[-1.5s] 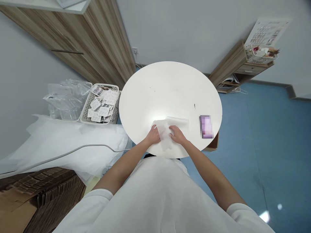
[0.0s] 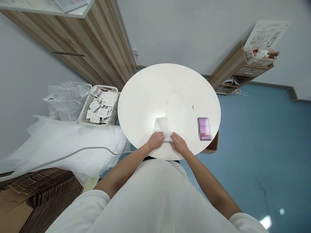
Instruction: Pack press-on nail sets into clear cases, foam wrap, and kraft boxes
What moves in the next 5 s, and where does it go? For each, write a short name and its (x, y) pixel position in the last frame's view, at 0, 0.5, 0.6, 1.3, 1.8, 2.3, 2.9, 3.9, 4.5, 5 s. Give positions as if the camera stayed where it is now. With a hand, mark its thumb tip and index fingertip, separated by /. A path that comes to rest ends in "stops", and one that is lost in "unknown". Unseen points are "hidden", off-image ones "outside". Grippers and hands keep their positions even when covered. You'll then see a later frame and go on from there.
white foam wrap sheet: (165, 130) (166, 125) (166, 124) (165, 127) (164, 134) (165, 128) (168, 125) (161, 123) (162, 125) (165, 125)
left hand: (163, 139)/(166, 138) (162, 129)/(160, 120) (161, 126)/(158, 119) (162, 135)/(165, 129) (163, 141)/(165, 137) (163, 130)/(164, 129) (161, 126)/(162, 120) (170, 141)/(168, 129) (160, 133)/(151, 127) (162, 131)/(163, 127)
right hand: (172, 141)/(170, 137) (173, 128)/(171, 127) (173, 127)/(172, 125) (172, 136)/(170, 129) (170, 142)/(168, 135) (170, 130)/(170, 130) (175, 125)/(180, 119) (170, 128)/(169, 126) (169, 133)/(169, 127) (167, 133)/(167, 127)

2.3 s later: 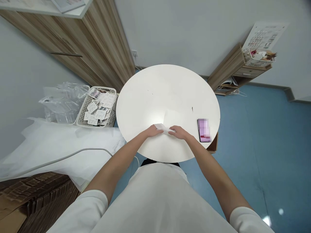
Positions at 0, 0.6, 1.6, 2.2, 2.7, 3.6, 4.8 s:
left hand: (162, 132)/(163, 131) (160, 128)/(161, 122) (169, 143)/(167, 131) (159, 135)/(150, 129) (162, 133)/(162, 129) (162, 135)/(166, 130) (160, 129)/(157, 124)
right hand: (170, 132)/(169, 132) (175, 127)/(179, 121) (169, 130)/(169, 128) (168, 134)/(168, 128) (166, 135)/(166, 129) (167, 133)/(166, 128) (165, 127)/(169, 122)

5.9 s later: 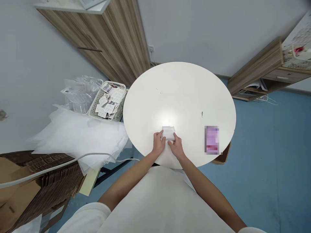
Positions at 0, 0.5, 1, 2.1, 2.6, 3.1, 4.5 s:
white foam wrap sheet: (168, 133) (148, 117) (135, 102) stops
left hand: (164, 137)/(163, 130) (145, 124)/(143, 118) (131, 110)/(130, 103) (127, 118)/(123, 111) (115, 148)/(114, 143) (38, 200)/(34, 195) outside
right hand: (169, 142)/(174, 133) (150, 126)/(154, 119) (137, 113)/(139, 104) (143, 119)/(145, 112) (131, 140)/(130, 138) (68, 178)/(66, 171) outside

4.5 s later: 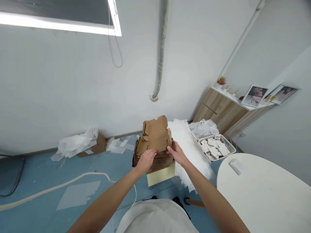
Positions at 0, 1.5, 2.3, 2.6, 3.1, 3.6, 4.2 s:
kraft cardboard mailer box: (155, 137) (163, 135) (264, 221) outside outside outside outside
left hand: (156, 154)/(158, 152) (142, 149)/(135, 141) (227, 189)/(225, 191) (259, 222)/(251, 221) (255, 222)/(248, 223) (254, 221)/(255, 210) outside
right hand: (168, 146)/(170, 141) (185, 141)/(187, 137) outside outside outside outside outside

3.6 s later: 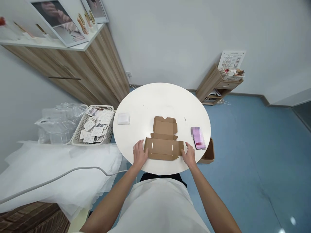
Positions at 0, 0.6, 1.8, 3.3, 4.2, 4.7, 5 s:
kraft cardboard mailer box: (164, 142) (164, 140) (162, 145) (160, 146) stops
left hand: (147, 149)/(145, 141) (157, 157)/(162, 156) (157, 164)/(158, 143) (148, 153)/(148, 151) (153, 167)/(152, 143) (154, 167)/(152, 144) (156, 167)/(152, 144)
right hand: (184, 150)/(185, 143) (176, 138)/(172, 134) (166, 162)/(165, 143) (164, 166)/(163, 144) (165, 163)/(166, 144) (172, 158)/(171, 151) (170, 152)/(170, 151)

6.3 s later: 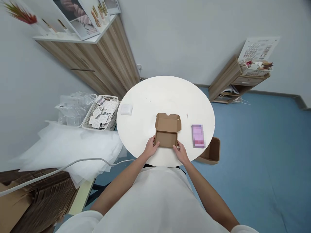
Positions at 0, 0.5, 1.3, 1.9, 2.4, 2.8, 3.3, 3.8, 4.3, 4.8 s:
white foam wrap sheet: (126, 109) (126, 109) (120, 109) (120, 107) (162, 136) (166, 145) (169, 148) (169, 148) (169, 148) hidden
kraft cardboard mailer box: (167, 131) (166, 129) (166, 129) (166, 129) (166, 129) (166, 129) (165, 134) (167, 128) (165, 138) (166, 140)
left hand: (158, 143)/(156, 136) (155, 143)/(151, 138) (122, 112)/(120, 109) (129, 116)/(127, 111) (162, 140)/(162, 134) (162, 148)/(162, 140) (157, 137)/(156, 131) (155, 124)/(160, 124) (153, 138)/(156, 132) (157, 140)/(154, 135)
right hand: (174, 147)/(176, 141) (175, 147)/(180, 139) (129, 113)/(131, 111) (135, 115)/(137, 114) (170, 142)/(171, 139) (170, 146)/(168, 143) (176, 135)/(176, 131) (178, 129)/(176, 124) (181, 144)/(178, 131) (184, 147)/(178, 135)

